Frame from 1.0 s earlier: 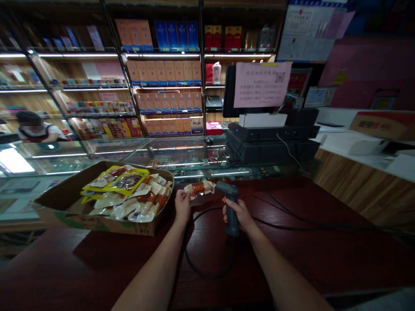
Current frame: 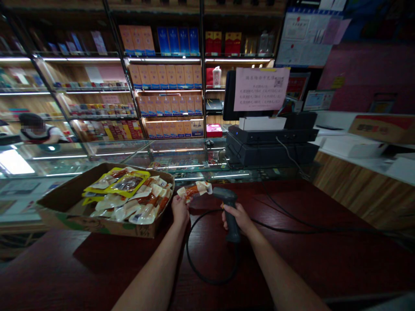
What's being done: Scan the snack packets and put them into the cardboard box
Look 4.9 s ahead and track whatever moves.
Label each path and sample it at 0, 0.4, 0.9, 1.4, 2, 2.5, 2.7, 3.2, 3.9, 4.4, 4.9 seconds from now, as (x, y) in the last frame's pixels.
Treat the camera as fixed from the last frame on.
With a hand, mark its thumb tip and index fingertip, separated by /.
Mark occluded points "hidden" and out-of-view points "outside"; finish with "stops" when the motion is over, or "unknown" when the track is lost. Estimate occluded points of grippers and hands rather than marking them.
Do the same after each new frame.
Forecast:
dark gray barcode scanner: (230, 209) (228, 207) (185, 196) (183, 202) (247, 251) (233, 258) (236, 266) (237, 265) (219, 237) (217, 220) (218, 220)
white and orange snack packet: (194, 190) (196, 187) (111, 179) (107, 185) (107, 185) (107, 185) (107, 185) (117, 178) (165, 190) (184, 202) (185, 203)
left hand: (186, 195)/(183, 194) (188, 193)/(185, 193) (111, 184)/(105, 190) (108, 195)/(81, 192) (204, 266)/(218, 256) unknown
right hand: (223, 204)/(222, 208) (221, 202)/(219, 204) (177, 191)/(177, 192) (172, 196)/(174, 198) (240, 244)/(234, 241) (227, 257)/(220, 252) (230, 261)/(221, 256) (232, 259)/(223, 256) (214, 237)/(209, 231) (212, 219)/(209, 217) (213, 218)/(211, 217)

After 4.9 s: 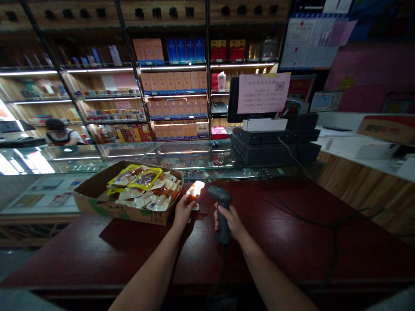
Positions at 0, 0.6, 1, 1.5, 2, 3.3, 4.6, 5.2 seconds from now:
dark gray barcode scanner: (223, 208) (244, 193) (261, 192) (225, 197) (221, 205) (216, 211) (251, 190) (228, 203)
white and orange snack packet: (193, 195) (221, 188) (234, 189) stops
yellow snack packet: (145, 178) (145, 178) (145, 178) (145, 178) (152, 174) (192, 186) (223, 186) (217, 184)
left hand: (195, 201)/(193, 196) (225, 191)/(221, 188) (233, 191)/(226, 181) (183, 170)/(181, 166) (157, 182)/(144, 178) (192, 189)/(190, 184) (217, 181)/(213, 173) (139, 177)/(127, 176)
right hand: (219, 206)/(217, 206) (239, 187)/(237, 190) (256, 186)/(254, 188) (221, 192)/(220, 194) (216, 201)/(215, 202) (211, 209)/(211, 210) (247, 185)/(244, 187) (223, 199)/(220, 200)

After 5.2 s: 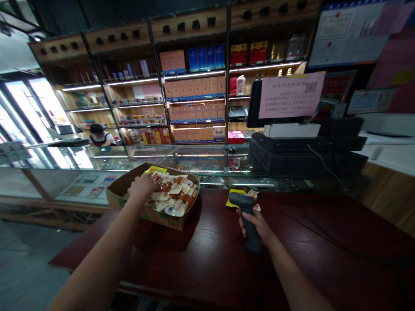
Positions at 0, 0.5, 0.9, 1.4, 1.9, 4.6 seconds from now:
dark gray barcode scanner: (247, 216) (247, 216) (245, 218) (244, 218) (240, 222) (240, 223)
white and orange snack packet: (156, 179) (174, 167) (217, 222) (217, 205) (218, 198) (248, 198)
yellow snack packet: (156, 171) (156, 171) (156, 171) (156, 171) (156, 171) (162, 164)
left hand: (159, 180)/(149, 178) (170, 172)/(168, 174) (207, 200)/(205, 197) (214, 215)/(210, 209) (215, 203)/(212, 205) (165, 165)/(164, 163)
right hand: (242, 212)/(238, 211) (243, 212)/(238, 212) (241, 214)/(236, 214) (240, 214)/(235, 214) (236, 221)/(231, 219) (235, 220)/(231, 220)

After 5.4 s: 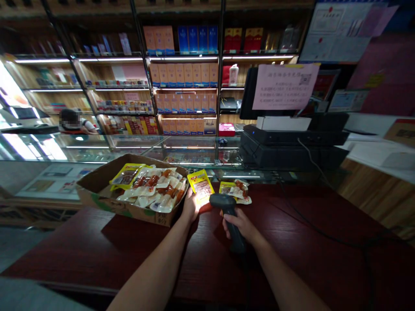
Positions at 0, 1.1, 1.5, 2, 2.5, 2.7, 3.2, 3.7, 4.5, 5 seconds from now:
dark gray barcode scanner: (230, 217) (256, 200) (243, 206) (240, 209) (239, 209) (238, 211) (231, 218) (232, 215) (250, 202) (233, 215)
yellow snack packet: (201, 186) (220, 189) (218, 191) (218, 191) (218, 191) (218, 191) (218, 191) (218, 191) (218, 191) hidden
yellow snack packet: (126, 175) (126, 175) (126, 175) (131, 172) (153, 159) (189, 178) (199, 186) (201, 186) (224, 187) (218, 188)
left hand: (201, 191)/(198, 184) (215, 187)/(212, 182) (174, 165)/(172, 159) (133, 163)/(120, 169) (150, 157)/(149, 159) (186, 177)/(184, 177) (199, 192)/(196, 185) (200, 192)/(197, 186) (218, 179)/(216, 174) (162, 173)/(158, 169)
right hand: (223, 215)/(222, 215) (253, 195)/(249, 199) (239, 201)/(237, 206) (236, 204)/(232, 204) (235, 206)/(230, 205) (235, 207)/(230, 205) (226, 215)/(224, 214) (228, 213)/(225, 212) (247, 197)/(243, 198) (230, 211)/(223, 209)

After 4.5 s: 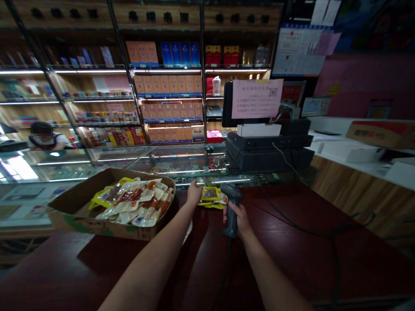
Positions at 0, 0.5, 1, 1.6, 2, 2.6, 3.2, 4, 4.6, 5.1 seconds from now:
dark gray barcode scanner: (232, 206) (216, 221) (216, 221) (219, 218) (219, 218) (220, 215) (245, 202) (216, 221) stops
yellow snack packet: (209, 194) (200, 196) stops
white and orange snack packet: hidden (139, 189) (158, 194) (182, 202) (182, 206) (183, 205) (215, 190) stops
white and orange snack packet: hidden hidden hidden hidden hidden hidden hidden (149, 186) (151, 170) (188, 197)
left hand: (204, 187)/(202, 181) (146, 185)/(142, 182) unknown
right hand: (229, 202)/(227, 203) (213, 217)/(208, 216) (212, 218)/(207, 218) (216, 216)/(210, 214) (215, 216)/(211, 216) (217, 212)/(213, 212) (245, 195)/(241, 196) (212, 218)/(207, 218) (214, 216)/(210, 215) (213, 215)/(211, 216)

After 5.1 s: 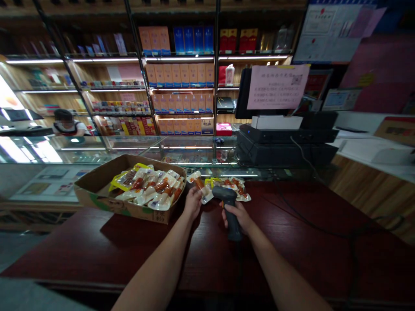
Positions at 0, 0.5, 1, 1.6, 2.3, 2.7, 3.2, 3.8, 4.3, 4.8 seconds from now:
dark gray barcode scanner: (230, 208) (225, 196) (230, 200) (234, 196) (268, 184) (261, 184) (227, 205) stops
white and orange snack packet: (200, 186) (198, 184) (196, 176) (202, 176) (230, 178) (225, 179) stops
white and orange snack packet: hidden hidden hidden hidden hidden hidden (155, 183) (152, 184) (160, 167) (201, 180)
left hand: (203, 189)/(199, 186) (200, 189)/(196, 184) (200, 181)/(196, 177) (205, 179)/(201, 174) (229, 173)/(221, 169) (216, 178)/(215, 178) (157, 189)/(151, 187) (153, 196)/(148, 188) (161, 179)/(155, 177) (204, 191)/(198, 188)
right hand: (225, 204)/(222, 205) (220, 196)/(219, 197) (224, 199)/(223, 198) (229, 196)/(228, 196) (265, 180)/(260, 180) (256, 182)/(253, 183) (222, 206)/(219, 203) stops

